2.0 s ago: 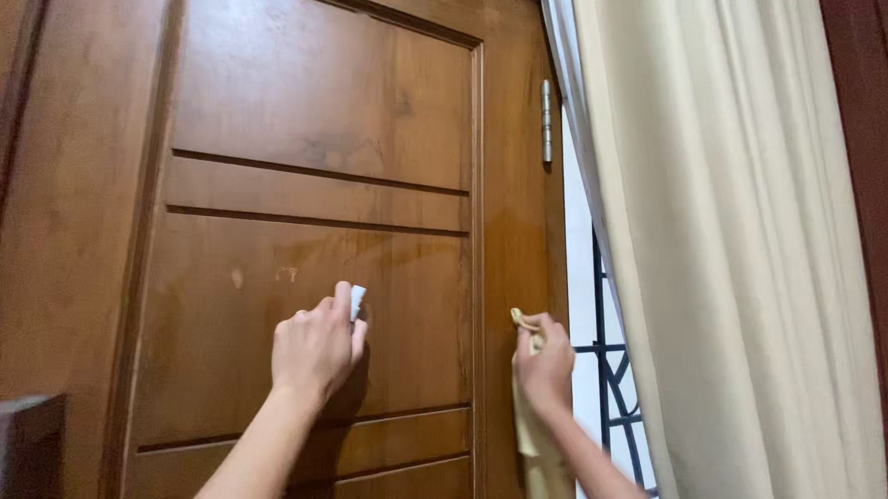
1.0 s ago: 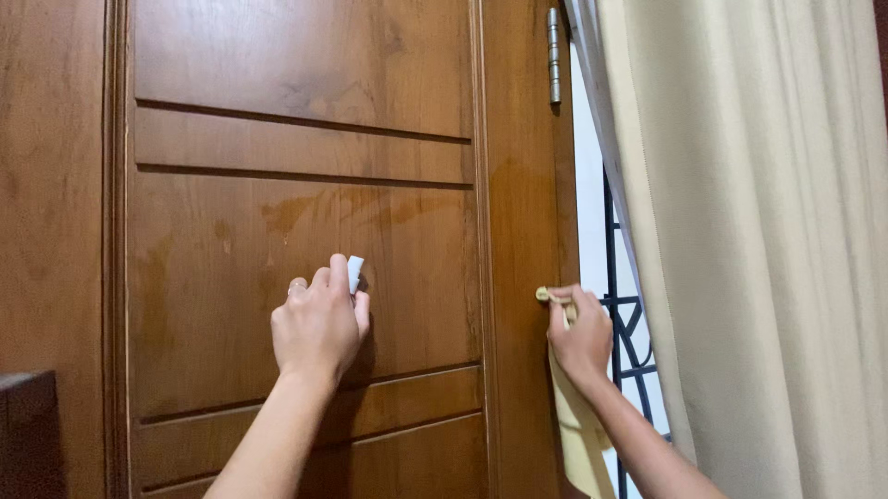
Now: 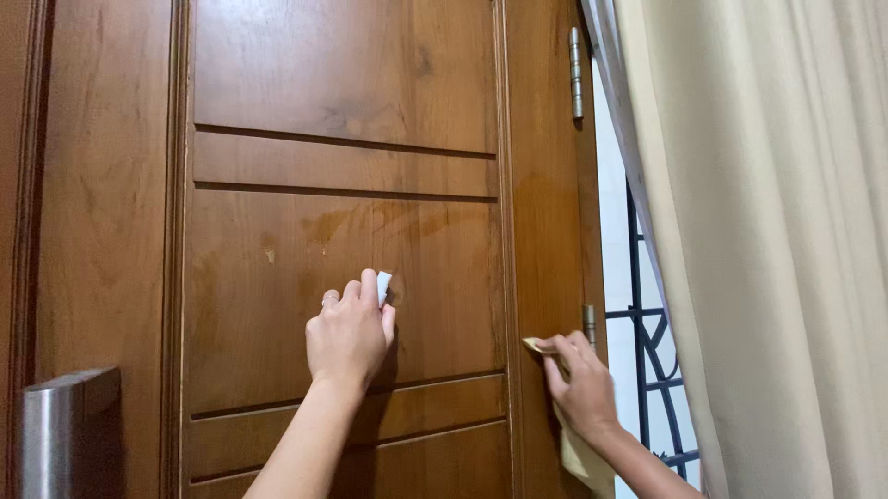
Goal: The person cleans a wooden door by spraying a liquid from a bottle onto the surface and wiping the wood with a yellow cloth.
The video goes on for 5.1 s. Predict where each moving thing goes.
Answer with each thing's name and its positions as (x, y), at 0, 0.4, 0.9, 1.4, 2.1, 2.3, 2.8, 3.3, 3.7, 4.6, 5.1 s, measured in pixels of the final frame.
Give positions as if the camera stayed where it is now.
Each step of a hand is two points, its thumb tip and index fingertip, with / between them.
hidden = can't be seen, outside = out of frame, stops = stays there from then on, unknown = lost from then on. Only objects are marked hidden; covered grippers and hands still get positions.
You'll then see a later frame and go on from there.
small spray bottle with white nozzle: (382, 295) (380, 293) (380, 293) (379, 293) (379, 292) (378, 295) (381, 293) (381, 297) (380, 298) (423, 442) outside
yellow cloth: (576, 441) (535, 385) (572, 384) (566, 380) (571, 372) (568, 452) (548, 408) (567, 406) (580, 402) outside outside
left hand: (388, 307)/(364, 292) (385, 305)/(362, 292) (387, 306)/(363, 294) (386, 307)/(363, 293) (386, 305)/(362, 292) (387, 307)/(362, 292) (388, 307)/(363, 295) (386, 308)/(362, 298) (387, 310)/(364, 297) (432, 451)/(415, 423) outside
right hand: (550, 351)/(542, 344) (536, 285)/(530, 281) (558, 282)/(553, 278) (568, 280)/(568, 275) (573, 274)/(572, 270) (562, 337)/(556, 333) (544, 314)/(536, 309) (549, 315)/(542, 308) (569, 309)/(562, 303) outside/(574, 494) outside

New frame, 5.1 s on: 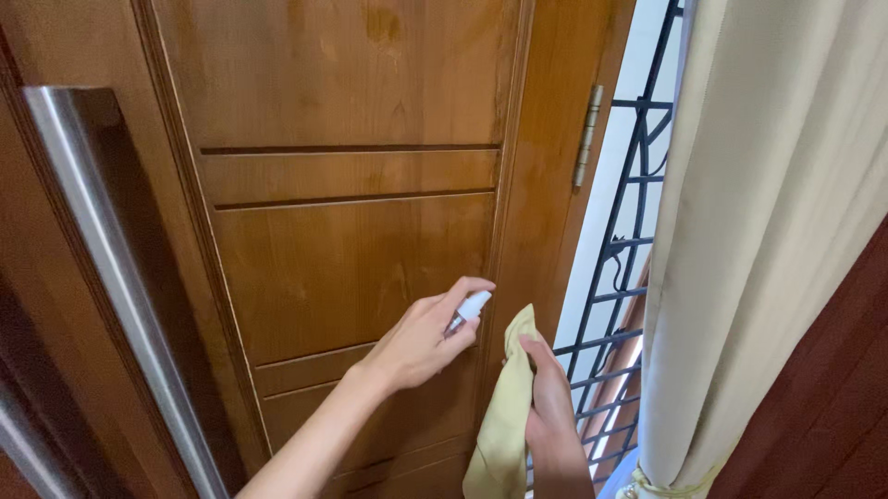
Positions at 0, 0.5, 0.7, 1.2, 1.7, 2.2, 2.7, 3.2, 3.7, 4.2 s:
small spray bottle with white nozzle: (461, 319) (453, 330) (457, 331) (470, 337) (460, 332) (465, 297) (475, 285) (484, 299) (466, 303) (404, 222)
yellow cloth: (505, 416) (498, 403) (500, 404) (510, 403) (503, 397) (501, 350) (507, 318) (512, 343) (503, 341) (534, 291)
left hand: (472, 325)/(485, 287) (469, 339)/(483, 305) (474, 341)/(488, 310) (485, 344)/(499, 316) (475, 339)/(488, 313) (481, 303)/(489, 278) (492, 289)/(498, 268) (499, 304)/(510, 283) (484, 306)/(492, 287) (421, 232)/(412, 216)
right hand: (527, 336)/(516, 328) (513, 345)/(501, 326) (511, 347)/(499, 329) (520, 352)/(508, 336) (512, 351)/(498, 335) (510, 330)/(503, 318) (516, 316)/(511, 304) (520, 326)/(513, 316) (510, 322)/(502, 311) (541, 266)/(542, 257)

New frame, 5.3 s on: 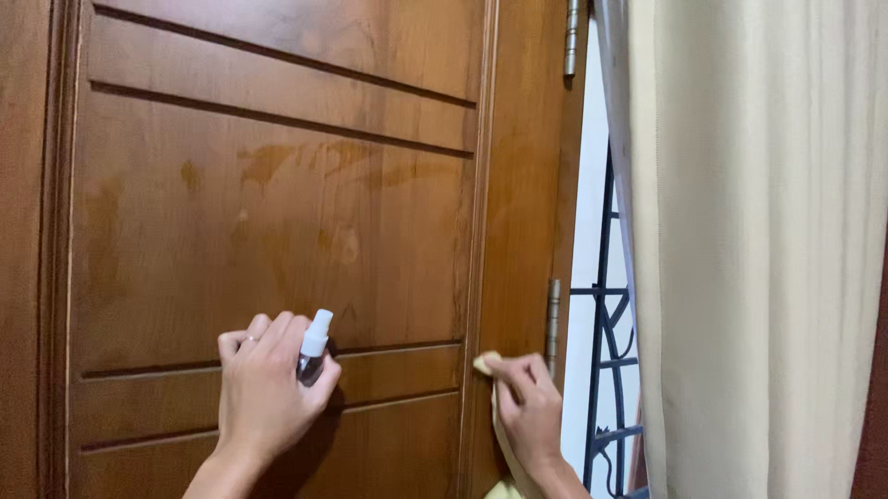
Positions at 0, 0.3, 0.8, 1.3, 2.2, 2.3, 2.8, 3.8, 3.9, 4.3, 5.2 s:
small spray bottle with white nozzle: (311, 358) (314, 355) (315, 351) (317, 355) (320, 352) (321, 354) (320, 354) (316, 351) (316, 353) (317, 354) (310, 378)
yellow cloth: (505, 444) (530, 425) (539, 454) (536, 479) (531, 425) (526, 427) (538, 433) (510, 417) (520, 413) (513, 416) outside
left hand: (326, 353)/(313, 339) (329, 355)/(312, 343) (332, 354)/(313, 344) (332, 356)/(312, 353) (337, 354)/(318, 350) (335, 354)/(316, 351) (335, 354)/(316, 349) (330, 352)/(310, 348) (330, 352)/(310, 347) (330, 353)/(310, 350) (331, 381)/(307, 370)
right hand: (504, 371)/(493, 363) (537, 329)/(530, 312) (528, 354)/(519, 341) (518, 380)/(510, 366) (538, 329)/(534, 315) (527, 325)/(522, 312) (528, 328)/(520, 319) (520, 326)/(508, 320) (538, 322)/(535, 312) (523, 324)/(519, 311) (547, 424)/(551, 417)

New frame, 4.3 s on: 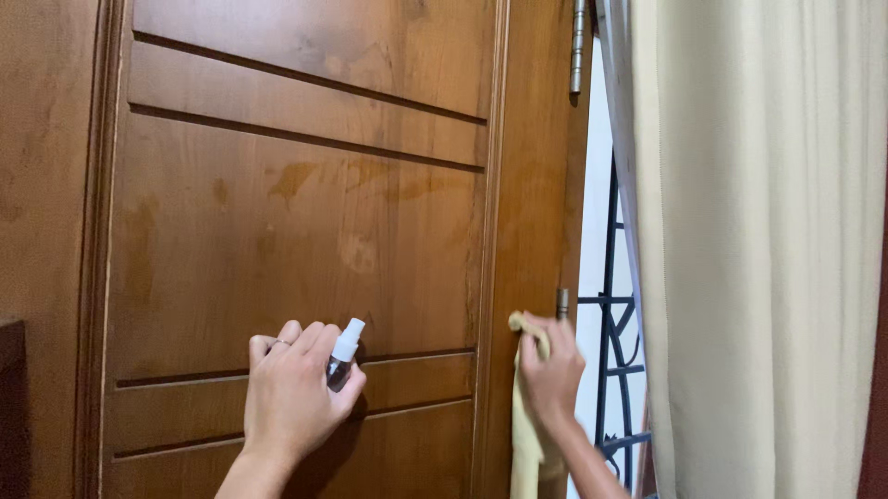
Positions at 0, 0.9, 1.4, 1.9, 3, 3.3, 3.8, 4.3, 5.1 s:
small spray bottle with white nozzle: (340, 363) (333, 386) outside outside (352, 404) (355, 407) (362, 410) stops
yellow cloth: (526, 423) outside outside outside outside outside outside (540, 496) (508, 443)
left hand: (352, 362)/(333, 359) (353, 389)/(330, 379) outside/(414, 468) outside (364, 414)/(351, 382) (362, 422)/(346, 392) (374, 417)/(349, 399) stops
right hand: (534, 333)/(529, 321) (558, 431)/(562, 425) outside outside/(443, 497) (547, 415)/(550, 403) (514, 408)/(510, 404) (526, 399)/(522, 388) (520, 380)/(515, 367) (495, 416)/(489, 405)

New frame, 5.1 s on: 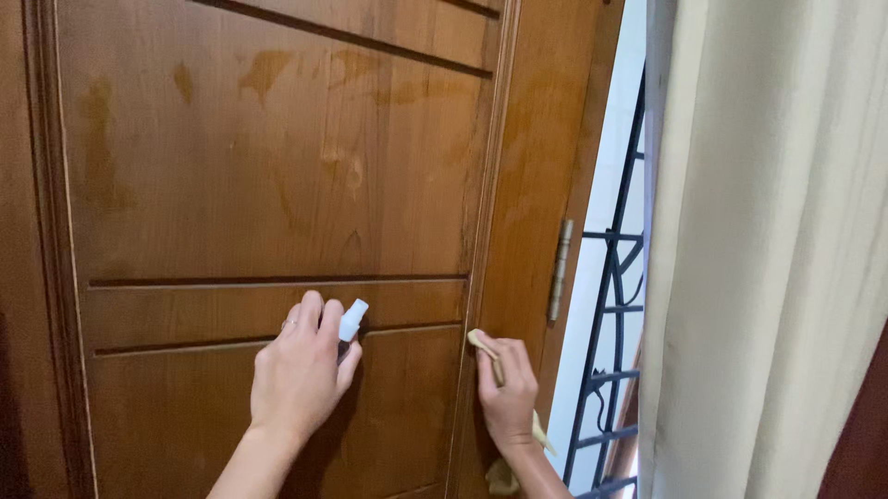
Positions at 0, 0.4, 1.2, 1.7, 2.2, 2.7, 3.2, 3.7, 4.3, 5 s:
small spray bottle with white nozzle: (347, 333) (347, 332) (349, 331) (349, 334) (349, 330) (370, 411) outside outside outside (292, 374)
yellow cloth: (497, 371) (514, 460) (512, 393) (517, 465) (526, 486) outside outside outside outside (525, 489)
left hand: (356, 343)/(333, 319) (356, 342)/(334, 319) (359, 345)/(334, 319) (358, 341)/(334, 322) (358, 343)/(335, 323) (380, 422)/(370, 389) outside outside outside (304, 372)/(288, 359)
right hand: (486, 345)/(480, 335) (530, 344)/(529, 336) (507, 375)/(502, 368) (525, 363)/(521, 354) (505, 378)/(505, 365) (516, 463)/(513, 448) outside outside outside (525, 373)/(528, 364)

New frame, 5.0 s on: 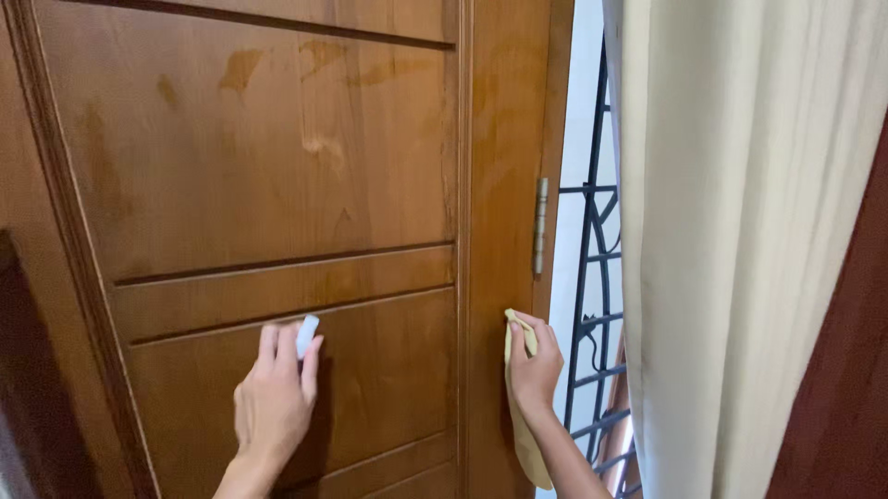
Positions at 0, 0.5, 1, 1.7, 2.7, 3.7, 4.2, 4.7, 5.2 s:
small spray bottle with white nozzle: (304, 345) (310, 354) (312, 364) (312, 375) (322, 389) (335, 413) (336, 436) stops
yellow cloth: (523, 423) (511, 444) (514, 468) (496, 450) (490, 434) (530, 428) (552, 456) (548, 453) (506, 412)
left hand: (315, 342)/(299, 333) (324, 341)/(301, 353) (325, 352)/(302, 358) (326, 366)/(305, 371) (337, 382)/(317, 386) (370, 426)/(329, 405) (373, 444)/(330, 422) stops
right hand: (514, 323)/(517, 316) (513, 345)/(510, 339) (502, 362)/(503, 356) (507, 347)/(513, 342) (486, 340)/(489, 331) (524, 343)/(526, 341) (522, 383)/(519, 378) (501, 387)/(493, 381) (486, 337)/(476, 333)

